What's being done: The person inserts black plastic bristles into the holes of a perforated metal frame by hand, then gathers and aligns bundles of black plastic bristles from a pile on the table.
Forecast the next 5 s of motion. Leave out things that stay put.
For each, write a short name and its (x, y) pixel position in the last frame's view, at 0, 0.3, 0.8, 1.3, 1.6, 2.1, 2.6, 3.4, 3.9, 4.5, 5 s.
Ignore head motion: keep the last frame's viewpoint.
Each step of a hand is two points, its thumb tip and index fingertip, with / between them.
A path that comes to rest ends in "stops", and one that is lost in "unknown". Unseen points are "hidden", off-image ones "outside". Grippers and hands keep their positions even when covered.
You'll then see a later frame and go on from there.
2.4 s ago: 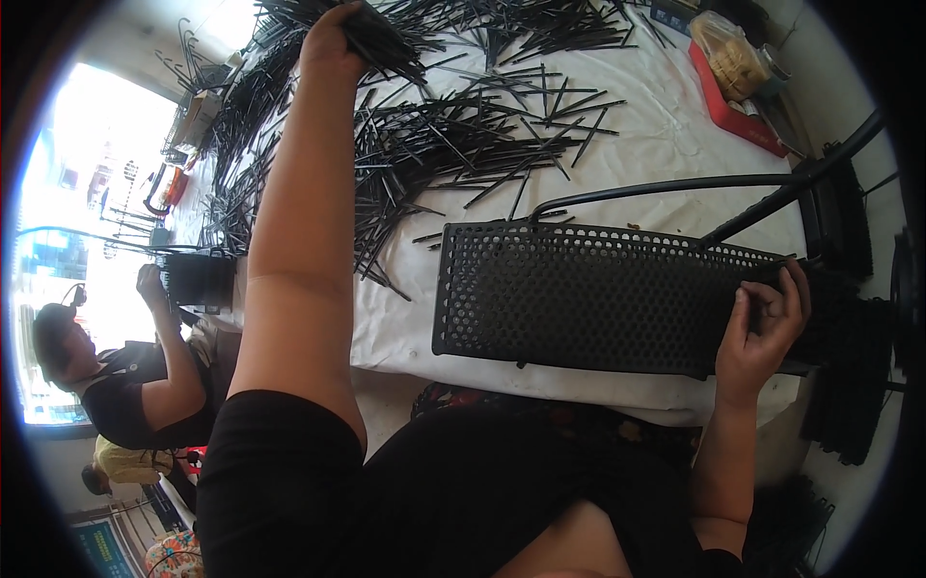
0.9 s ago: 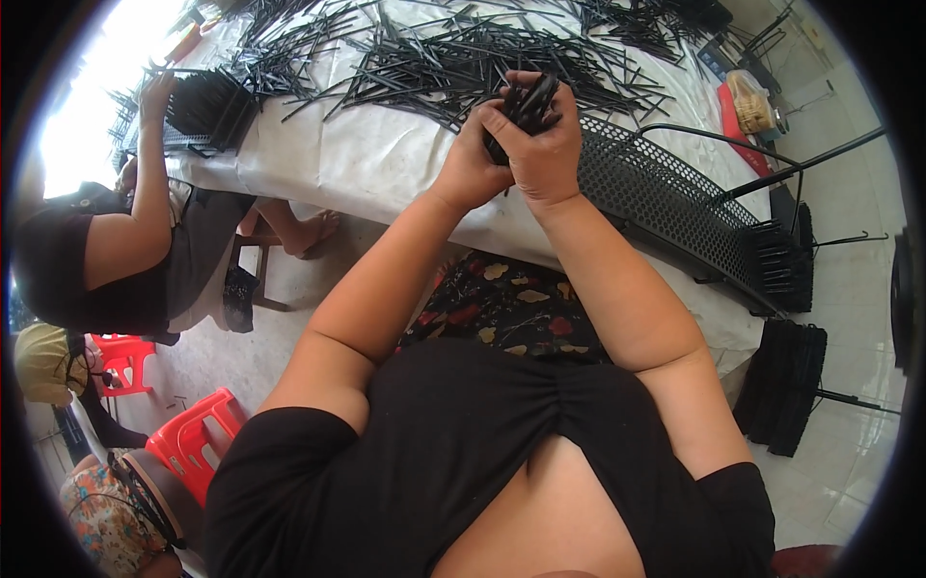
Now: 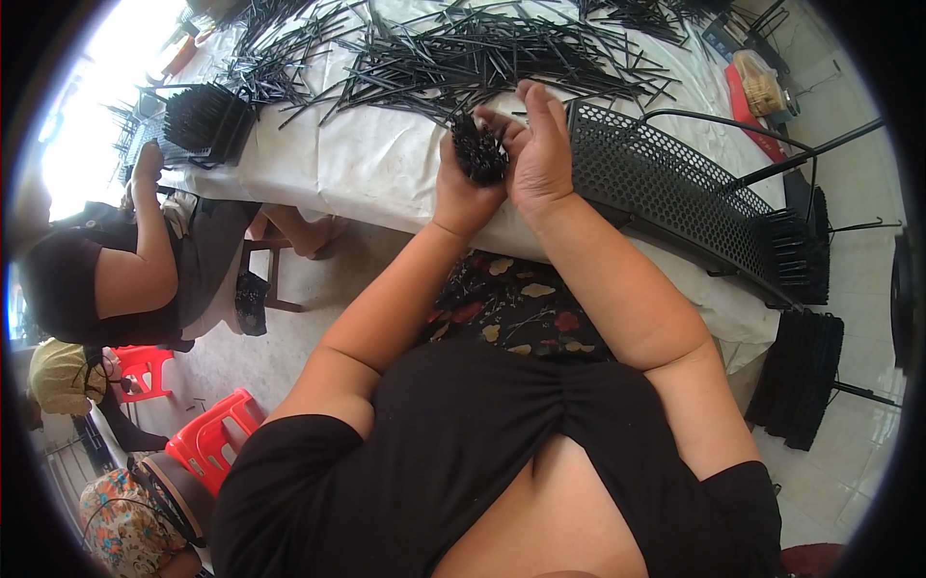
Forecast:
bundle of black plastic bristles: (480, 150) (438, 130) (434, 120) (359, 143) (360, 141) (356, 142) (342, 141) (342, 160) stops
bundle of black plastic bristles: hidden hidden hidden hidden hidden hidden hidden hidden (453, 53) (450, 21) outside
left hand: (520, 163)/(480, 123) (455, 115)/(445, 106) (445, 104)/(446, 97) (376, 168)/(345, 131) (385, 167)/(349, 118) (378, 161)/(336, 120) (374, 153)/(315, 132) (416, 90)/(434, 31) (434, 75)/(431, 47) (427, 23)/(445, 10) outside
right hand: (534, 83)/(518, 84) (509, 84)/(513, 85) (499, 117)/(507, 109) (587, 176)/(619, 127) (639, 194)/(673, 153) (707, 219)/(733, 192) (720, 219)/(741, 196) (709, 223)/(743, 196) (698, 209)/(723, 180) (693, 208)/(722, 181) (683, 208)/(699, 185)

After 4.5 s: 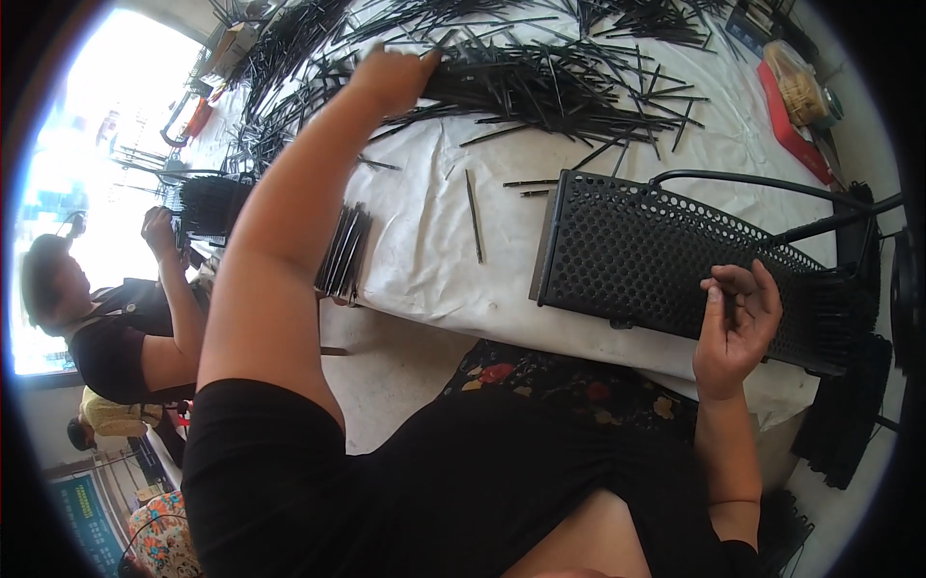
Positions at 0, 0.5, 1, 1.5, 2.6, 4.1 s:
bundle of black plastic bristles: (434, 72) (407, 2) (420, 27) (397, 123) (417, 179) (385, 210)
left hand: (409, 81)/(427, 59) (381, 8)/outside (441, 1)/(438, 6) (432, 127)/(399, 113) (441, 177)/(417, 164) (364, 187)/(366, 186)
right hand: (715, 292)/(753, 259) (702, 294)/(721, 270) (711, 287)/(724, 272) (414, 173)/(461, 96) (391, 160)/(412, 133) (419, 239)/(429, 246)

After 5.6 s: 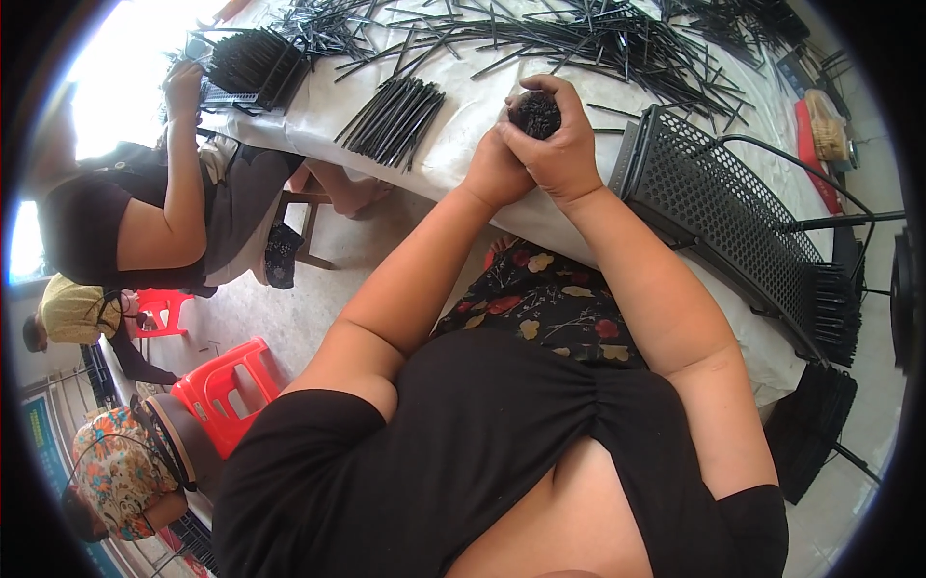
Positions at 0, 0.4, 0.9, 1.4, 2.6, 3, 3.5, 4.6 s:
bundle of black plastic bristles: (534, 116) (555, 109) (454, 116) (444, 119) (420, 148) hidden hidden hidden
left hand: (551, 144)/(547, 119) (567, 151)/(540, 104) (438, 145)/(430, 127) (472, 143)/(416, 119) (399, 49)/(396, 44) (487, 13)/(495, 5) outside (548, 61)/(576, 6)
right hand: (502, 128)/(531, 76) (519, 109)/(550, 79) (546, 134)/(590, 97) (580, 146)/(613, 106) (677, 303)/(677, 287) (681, 298)/(678, 283) (677, 302)/(677, 286) (670, 302)/(677, 289)

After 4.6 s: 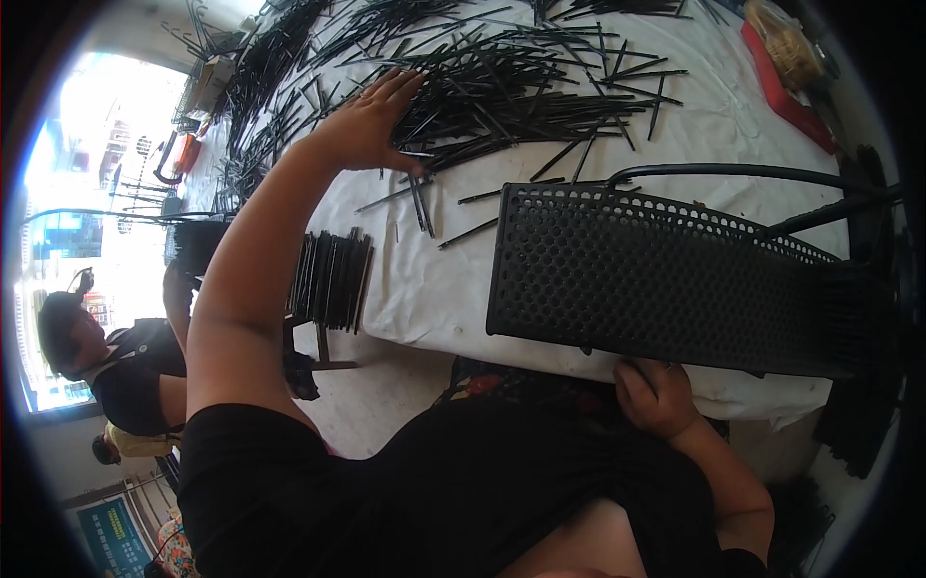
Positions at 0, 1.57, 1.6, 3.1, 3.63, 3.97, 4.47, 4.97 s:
bundle of black plastic bristles: hidden hidden hidden hidden hidden (461, 81) (440, 105) (445, 96)
left hand: (416, 160)/(419, 78) (439, 140)/(449, 75) (439, 140)/(452, 66) (427, 64)/(417, 64) (450, 153)/(441, 64) (456, 119)/(437, 70) (435, 140)/(414, 76) (424, 128)/(421, 91)

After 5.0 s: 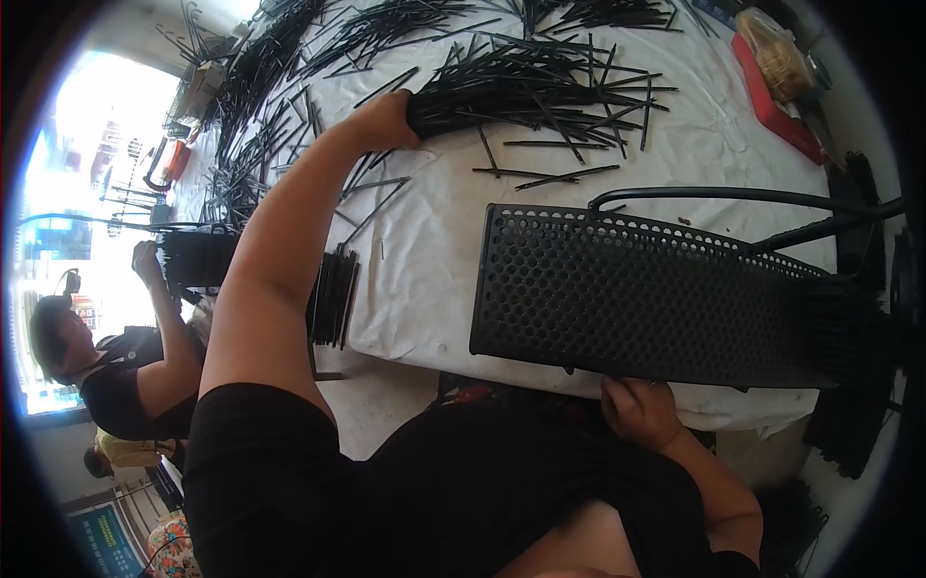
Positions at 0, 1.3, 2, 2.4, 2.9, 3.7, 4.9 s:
bundle of black plastic bristles: (437, 110) (399, 45) (379, 47) (363, 76) (399, 180) (382, 221) (372, 237)
left hand: (415, 141)/(413, 104) (357, 26)/outside (391, 79)/(378, 72) (408, 114)/(369, 102) (443, 239)/(410, 199) (431, 237)/(392, 195) (365, 219)/(371, 214)
right hand: (610, 389)/(610, 376) (611, 381)/(613, 368) (595, 410)/(591, 406) (350, 134)/(430, 58) (355, 228)/(382, 193) (324, 230)/(347, 199) (385, 220)/(372, 202)

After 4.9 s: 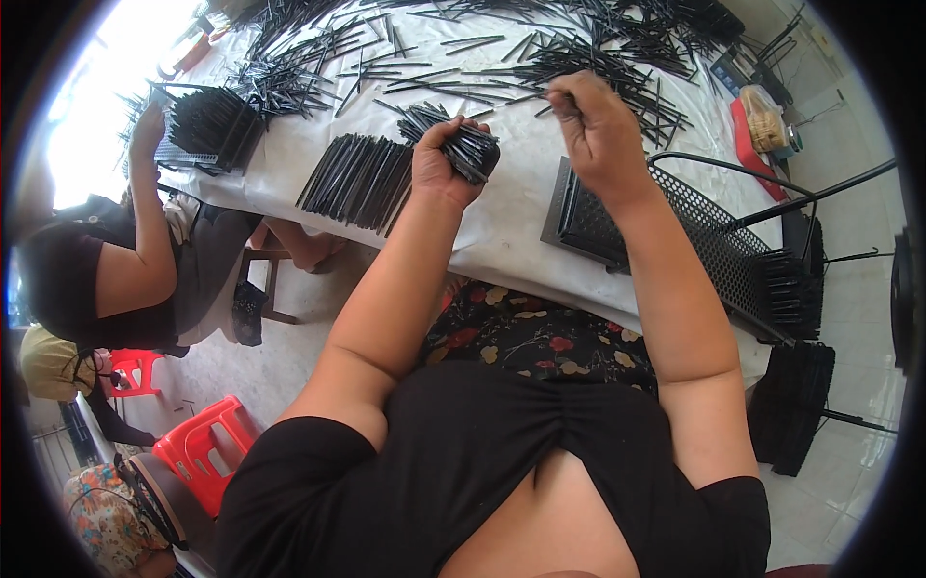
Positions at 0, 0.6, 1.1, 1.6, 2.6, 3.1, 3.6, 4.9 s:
bundle of black plastic bristles: (453, 140) (483, 173) (480, 162) (486, 155) (311, 151) hidden hidden (317, 148)
small bunch of black plastic bristles: hidden hidden hidden hidden hidden hidden (378, 57) (411, 33)
left hand: (456, 121)/(459, 121) (493, 171)/(496, 167) (498, 202)/(492, 166) (506, 195)/(498, 167) (299, 184)/(292, 159) (347, 100)/(319, 94) (373, 63)/(379, 57) (436, 24)/(425, 33)
right hand: (548, 106)/(549, 89) (476, 125)/(467, 147) (448, 180)/(486, 139) (456, 164)/(490, 117) (658, 270)/(667, 218) (714, 262)/(727, 230) (690, 269)/(702, 247) (681, 269)/(694, 248)

